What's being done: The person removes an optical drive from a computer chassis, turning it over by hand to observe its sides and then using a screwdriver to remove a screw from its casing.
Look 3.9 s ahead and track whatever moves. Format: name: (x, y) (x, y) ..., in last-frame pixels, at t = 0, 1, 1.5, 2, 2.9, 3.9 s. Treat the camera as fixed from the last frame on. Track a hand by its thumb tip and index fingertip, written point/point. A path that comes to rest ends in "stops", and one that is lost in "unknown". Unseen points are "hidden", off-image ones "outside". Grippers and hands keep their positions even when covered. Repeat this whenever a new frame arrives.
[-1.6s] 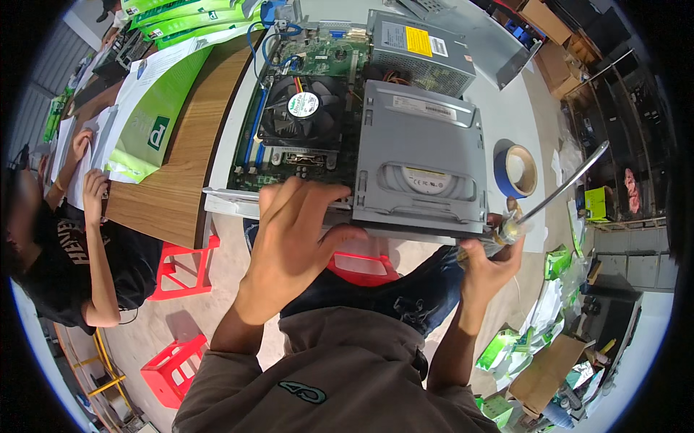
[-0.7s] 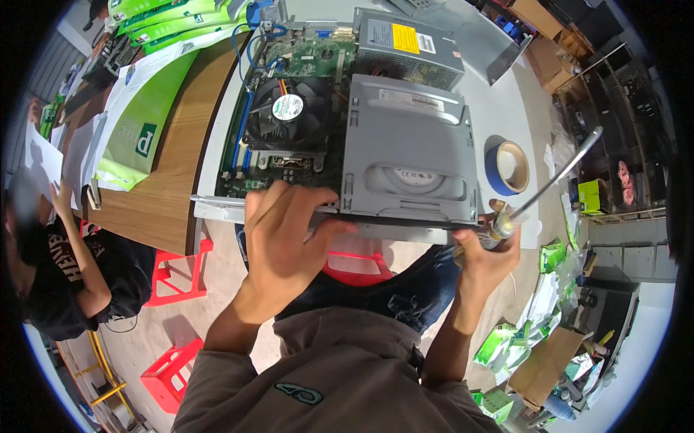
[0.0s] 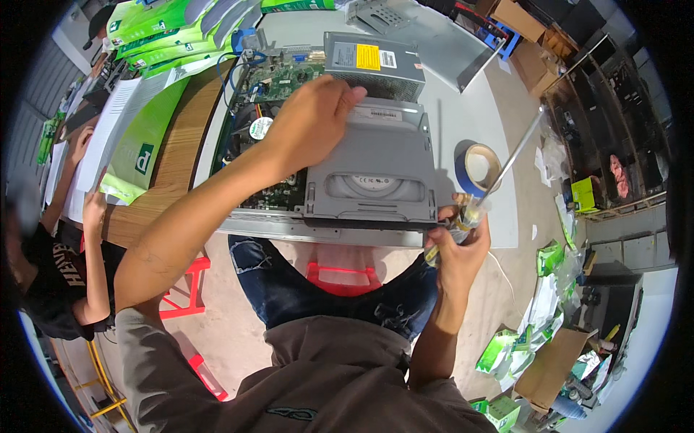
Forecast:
silver optical drive with black bezel: (372, 168) (370, 188) (371, 188) (369, 191) (371, 189) (367, 201)
long screwdriver with yellow handle: (477, 208) (469, 195) (473, 196) (476, 196) (476, 202) (476, 202)
left hand: (355, 94)/(347, 96) (358, 91)/(351, 94) (366, 94)/(356, 96) (362, 95)/(352, 95) (371, 95)/(357, 101) (373, 93)/(350, 106)

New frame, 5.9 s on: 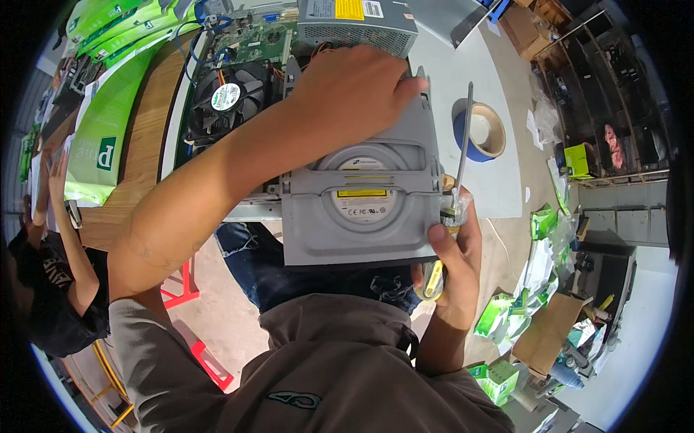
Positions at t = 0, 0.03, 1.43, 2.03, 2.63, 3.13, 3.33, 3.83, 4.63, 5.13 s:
silver optical drive with black bezel: (363, 184) (365, 184) (404, 193) (431, 193) (405, 191) (355, 189) (353, 190) (354, 186) (380, 180) (380, 173)
long screwdriver with yellow handle: (455, 206) (456, 206) (514, 202) (528, 197) (505, 225) (473, 238) (466, 231) (455, 221) (425, 239) (426, 216)
left hand: (420, 86)/(387, 87) (418, 83)/(385, 85) (365, 70)/(346, 79) (365, 89)/(375, 77) (299, 147)/(285, 100) (310, 281)/(271, 182) (302, 283)/(269, 175) (288, 265)/(257, 174) (374, 91)/(342, 90) (383, 102)/(348, 98)
right hand: (431, 227)/(444, 185) (432, 225)/(444, 184) (476, 203)/(503, 181) (500, 209)/(515, 187) (480, 222)/(492, 207) (395, 277)/(463, 214) (392, 272)/(454, 204) (391, 264)/(443, 200) (410, 269)/(397, 236) (397, 231)/(411, 187)

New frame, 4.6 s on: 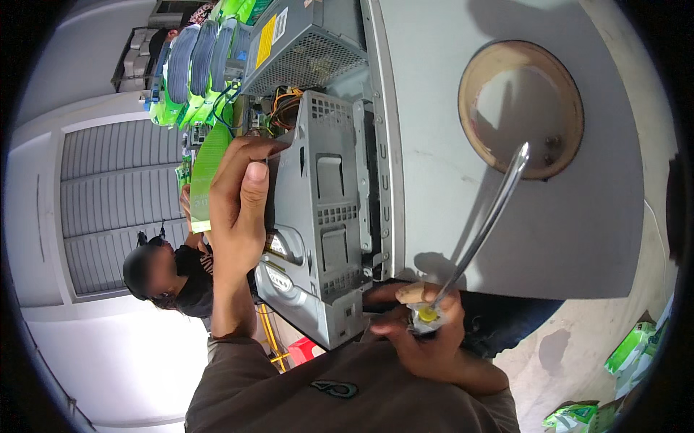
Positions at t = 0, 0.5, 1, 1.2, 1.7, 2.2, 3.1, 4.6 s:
silver optical drive with black bezel: (309, 249) (301, 244) (298, 252) (300, 255) (302, 261) (299, 258) (303, 259) (351, 259)
long screwdriver with yellow handle: (436, 305) (426, 280) (448, 198) (429, 188) (430, 184) (422, 166) (435, 329) (467, 356)
left hand: (265, 160)/(275, 151) (286, 161)/(285, 155) (293, 160)/(292, 153) (293, 159)/(294, 151) (299, 156)/(294, 148) (286, 141)/(287, 147) (267, 148)/(271, 147) (275, 300)/(277, 250)
right hand: (367, 341)/(390, 295) (360, 297)/(419, 232) (388, 235)/(408, 164) (374, 211)/(375, 145) (395, 197)/(379, 144) (388, 190)/(367, 131) (362, 339)/(402, 291) (435, 319)/(467, 317)

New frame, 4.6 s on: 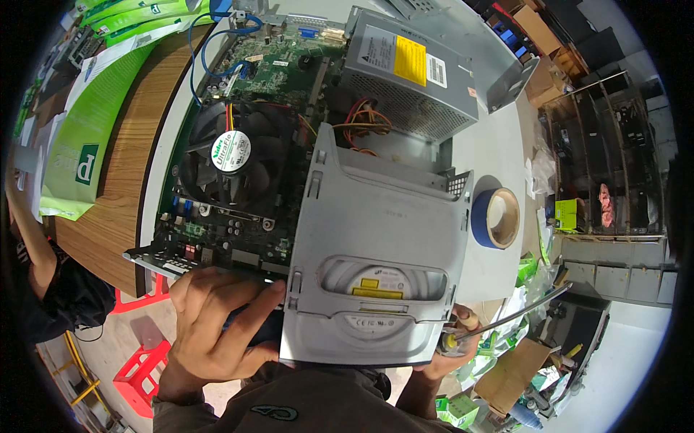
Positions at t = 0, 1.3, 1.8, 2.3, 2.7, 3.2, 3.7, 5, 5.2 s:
silver optical drive with black bezel: (374, 292) (374, 287) (372, 284) (368, 292) (371, 306) (376, 307) (359, 333) stops
long screwdriver with yellow handle: (464, 336) hidden hidden hidden hidden hidden hidden (455, 321) (455, 321)
left hand: (296, 358)/(272, 289) (330, 369)/(293, 290) (375, 336)/(294, 298) (329, 306)/(296, 289) (322, 299)/(293, 288) (335, 320)/(292, 289) (274, 403)/(285, 297) (297, 384)/(276, 316) (303, 388)/(275, 312)
right hand: (421, 328)/(451, 317) (493, 228)/(509, 194) (328, 167)/(363, 126) (327, 150)/(363, 110) (337, 153)/(370, 123) (357, 155)/(375, 135) (358, 158)/(372, 135) (364, 157)/(390, 156) (343, 162)/(384, 159)

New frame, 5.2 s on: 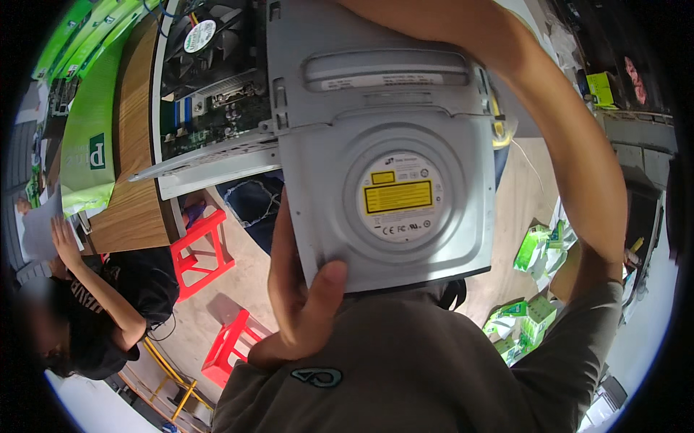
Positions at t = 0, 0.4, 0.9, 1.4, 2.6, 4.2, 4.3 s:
silver optical drive with black bezel: (390, 173) (392, 176) (387, 194) (381, 256) (321, 256) outside outside
left hand: (336, 264)/(295, 185) (333, 205)/(285, 148) (338, 219)/(281, 148) (335, 293)/(287, 212) (219, 314)/(168, 186) (115, 81)/(173, 54) (110, 84)/(170, 52)
right hand: outside (325, 41)/(322, 25) (342, 39)/(313, 35) (331, 48)/(310, 32) (481, 316)/(488, 156) unknown

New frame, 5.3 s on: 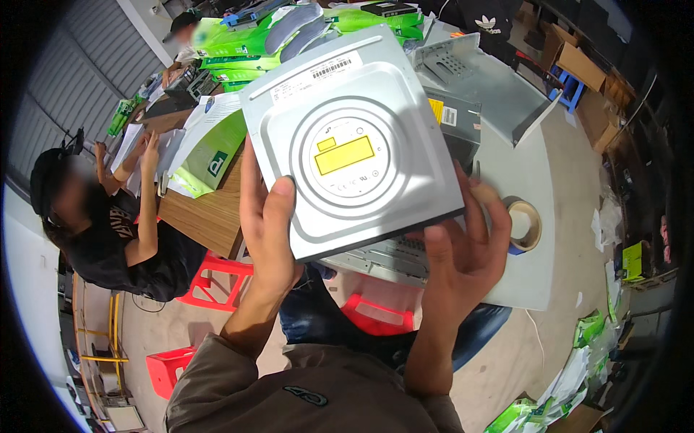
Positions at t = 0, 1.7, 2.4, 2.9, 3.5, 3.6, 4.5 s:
silver optical drive with black bezel: (349, 146) (431, 181) (421, 169) (412, 197) (413, 199) (415, 201) (467, 250)
left hand: (284, 179)/(259, 138) (391, 277)/(402, 224) (379, 240)/(383, 193) (352, 260)/(329, 198) (363, 265)/(322, 200) (358, 265)/(323, 200) (399, 335)/(374, 239)
right hand: (424, 226)/(478, 183) (573, 268)/(590, 169) (565, 184)/(552, 134) (570, 239)/(578, 175) (544, 253)/(575, 205) (541, 253)/(575, 205) (523, 322)/(575, 298)

